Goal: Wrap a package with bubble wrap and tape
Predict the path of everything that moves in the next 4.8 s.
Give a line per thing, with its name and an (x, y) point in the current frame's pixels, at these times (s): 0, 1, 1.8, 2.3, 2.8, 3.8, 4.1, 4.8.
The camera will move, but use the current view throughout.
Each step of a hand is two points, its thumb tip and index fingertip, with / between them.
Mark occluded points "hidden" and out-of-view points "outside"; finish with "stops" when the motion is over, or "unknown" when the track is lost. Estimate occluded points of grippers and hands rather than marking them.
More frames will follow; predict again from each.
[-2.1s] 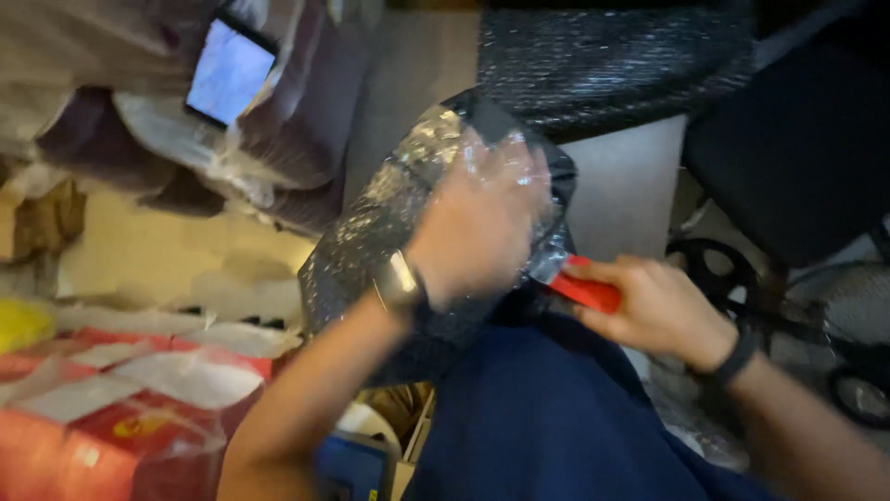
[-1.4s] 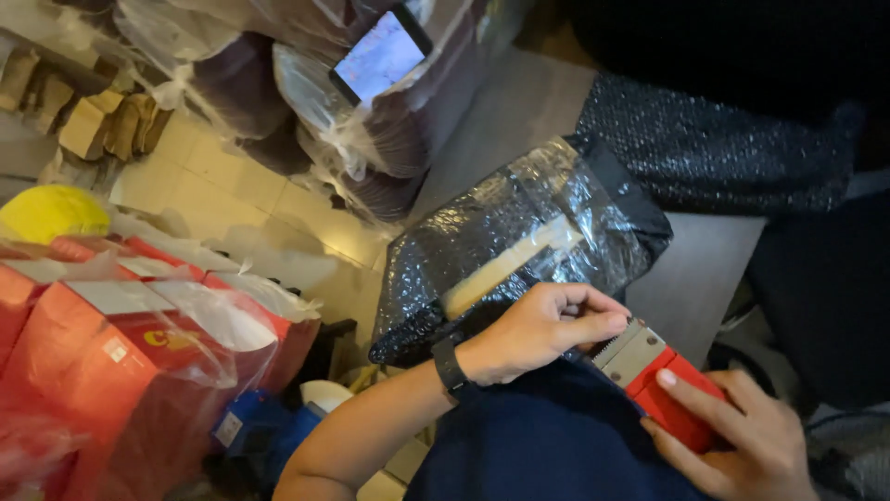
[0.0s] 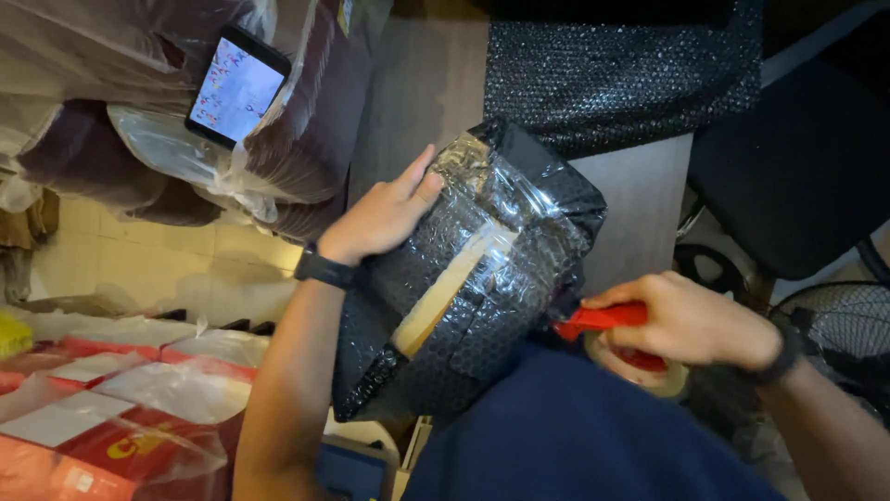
package in black bubble wrap: (466, 271) (471, 269) (473, 264) (462, 267) (450, 269) (431, 243) (443, 213) (451, 201)
red tape dispenser with clear tape roll: (619, 331) (664, 282) (668, 294) (632, 251) (635, 270) stops
left hand: (433, 168)/(431, 144) (467, 124)/(487, 118) (455, 127)/(459, 84) (456, 104)/(448, 146) (305, 262)/(360, 247) (366, 349)/(385, 323) (393, 331)/(376, 318) (383, 262)/(367, 261)
right hand: (609, 334)/(588, 325) (652, 325)/(665, 271) (634, 277)/(623, 278) (609, 272)/(610, 244) (588, 218)/(611, 173) (494, 364)/(487, 327) (517, 326)/(494, 318) (491, 283)/(506, 275)

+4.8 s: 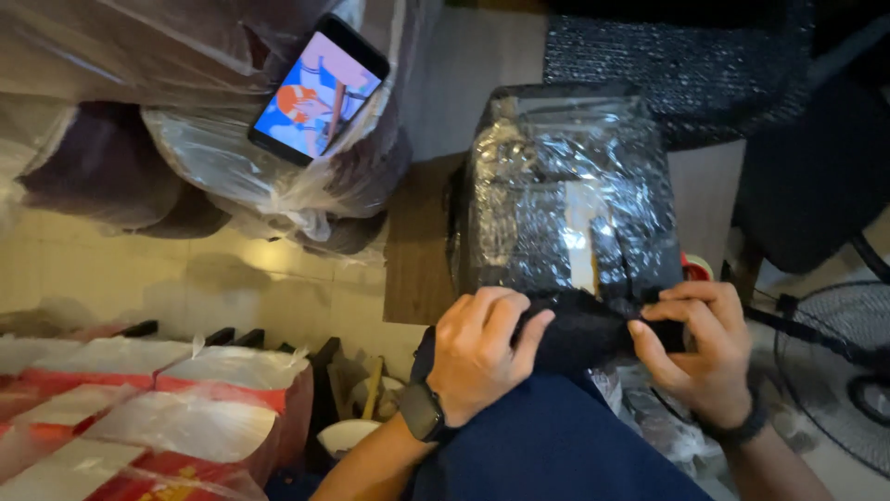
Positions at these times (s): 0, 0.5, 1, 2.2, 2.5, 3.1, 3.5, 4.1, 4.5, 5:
package in black bubble wrap: (570, 225) (558, 221) (556, 228) (553, 243) (563, 265) (559, 256) (554, 258) (532, 302) (536, 288) (560, 256)
red tape dispenser with clear tape roll: (695, 269) (695, 269) (695, 269) (695, 269) (695, 269) (689, 274) (857, 210) (517, 240) (504, 247) (693, 247)
left hand: (549, 311)/(523, 308) (535, 306)/(514, 304) (537, 303)/(515, 307) (531, 301)/(521, 295) (627, 354)/(551, 314) (612, 342)/(549, 298) stops
right hand: (637, 320)/(654, 312) (623, 301)/(638, 293) (620, 301)/(633, 284) (594, 293)/(670, 227) (671, 277)/(682, 232) (699, 300)/(709, 279) outside (475, 297)/(454, 244) (428, 303)/(444, 266) (713, 317)/(654, 249)

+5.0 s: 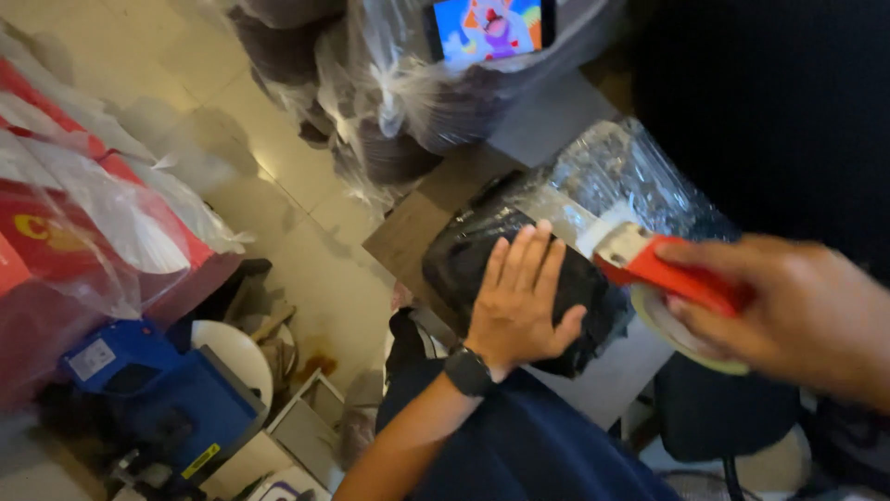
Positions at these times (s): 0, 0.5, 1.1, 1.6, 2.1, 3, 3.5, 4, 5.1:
package in black bubble wrap: (570, 244) (576, 227) (570, 228) (570, 230) (567, 232) (567, 232) (567, 232) (616, 224) (622, 236)
red tape dispenser with clear tape roll: (674, 281) (707, 336) (701, 363) (700, 377) (698, 426) (706, 427) (654, 378) (645, 385) (640, 420)
left hand: (583, 302)/(560, 240) (588, 305)/(572, 247) (608, 271)/(615, 222) (666, 354)/(665, 308) (669, 375)/(643, 319) (484, 143)/(494, 149) (486, 191)/(483, 169) (539, 227)/(559, 190) (555, 226)/(572, 196)
right hand: (676, 312)/(662, 247) (692, 372)/(689, 303) (697, 402)/(693, 339) (680, 384)/(663, 334) (689, 465)/(686, 398) (684, 467)/(701, 404) (644, 420)/(649, 364) (631, 421)/(644, 374) (615, 444)/(641, 416)

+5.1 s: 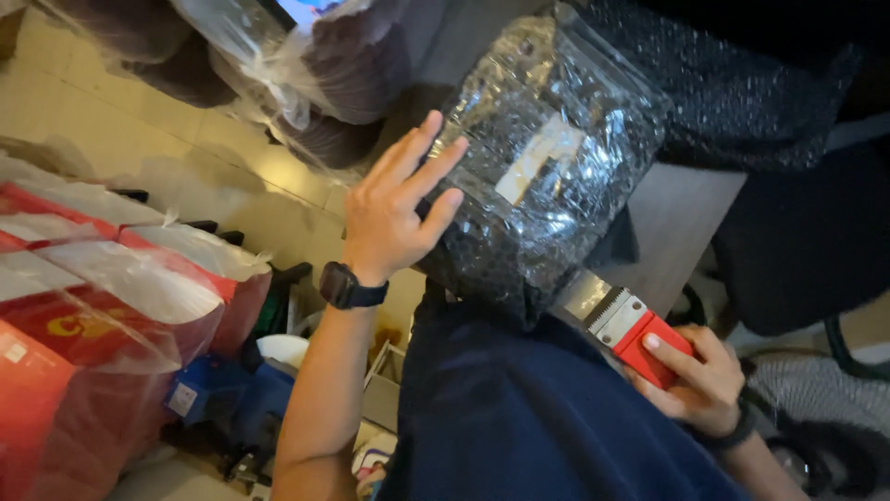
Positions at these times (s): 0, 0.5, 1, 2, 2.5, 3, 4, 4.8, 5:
package in black bubble wrap: (540, 164) (546, 163) (540, 163) (502, 174) (502, 174) (502, 174) (532, 168) (522, 155) (522, 155)
red tape dispenser with clear tape roll: (645, 345) (615, 314) (657, 327) (576, 360) (617, 370) (604, 341) (613, 341) (627, 316) (617, 319)
left hand: (455, 184)/(463, 143) (460, 181)/(467, 138) (440, 192)/(439, 126) (460, 277)/(467, 284) (335, 131)/(344, 152) (398, 158)/(401, 165) (457, 188)/(452, 135) (570, 284)/(614, 249) (567, 270)/(616, 245)
right hand: (630, 373)/(648, 338) (615, 349)/(613, 302) (643, 324)/(625, 295) (578, 405)/(572, 361) (611, 415)/(608, 355) (597, 380)/(604, 329) (610, 380)/(610, 334) (611, 331)/(637, 305) (593, 334)/(620, 312)

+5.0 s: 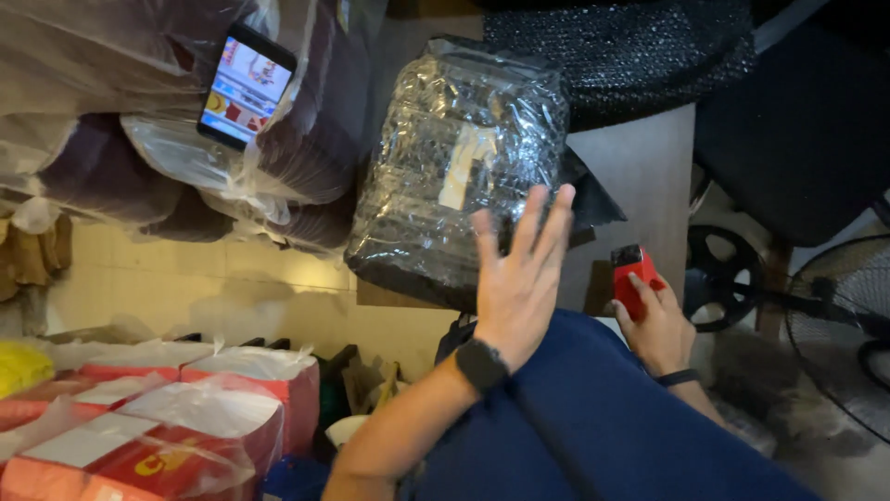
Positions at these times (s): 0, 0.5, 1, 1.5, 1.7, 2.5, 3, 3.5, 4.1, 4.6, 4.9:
package in black bubble wrap: (462, 170) (462, 170) (462, 170) (462, 170) (462, 170) (465, 182) (468, 185) (460, 186) (467, 206) (462, 200) (462, 200)
red tape dispenser with clear tape roll: (634, 281) (624, 274) (604, 291) stops
left hand: (531, 248)/(560, 209) (545, 289)/(556, 266) (438, 321)/(398, 239) (450, 315)/(421, 238) (458, 305)/(424, 229) (389, 255)/(377, 217) (384, 239)/(362, 203) (332, 225)/(326, 191) (378, 299)/(383, 266) (319, 207)/(317, 167) (329, 166)/(333, 134)
right hand: (617, 304)/(632, 273) (599, 292)/(611, 268) (503, 276)/(505, 257) (507, 265)/(503, 262) (520, 261)/(515, 257) (514, 204)/(532, 220) (530, 199)/(568, 192) (584, 191)/(591, 163) (541, 213)/(543, 159) (589, 131)/(564, 83) (572, 105)/(560, 72)

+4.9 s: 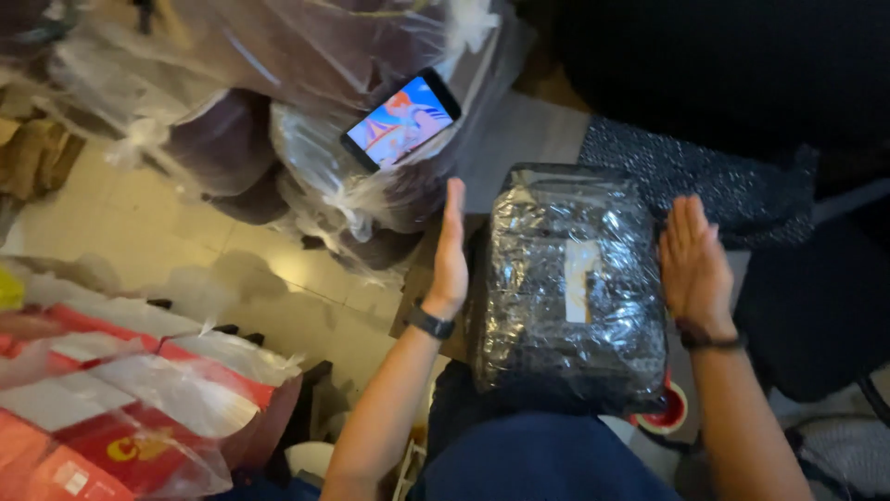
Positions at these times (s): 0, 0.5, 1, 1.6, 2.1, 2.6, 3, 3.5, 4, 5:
package in black bubble wrap: (570, 285) (616, 292) (627, 245) (597, 339) (568, 317) (564, 341) (541, 327) (542, 318) (540, 318) (556, 327)
left hand: (462, 217)/(467, 186) (511, 271)/(535, 194) (505, 265)/(530, 244) (479, 269)/(513, 239) (504, 264)/(519, 247) (643, 497)/(620, 409) (546, 350)/(542, 340) (609, 397)/(610, 352) (597, 364)/(597, 325) (581, 329)/(535, 283)
right hand: (691, 235)/(683, 201) (700, 265)/(707, 208) (683, 317)/(723, 262) (623, 350)/(680, 312) (624, 374)/(707, 338) (655, 378)/(648, 374) (599, 331)/(616, 317) (594, 303)/(603, 289) (541, 243)/(528, 249) (578, 297)/(543, 277)

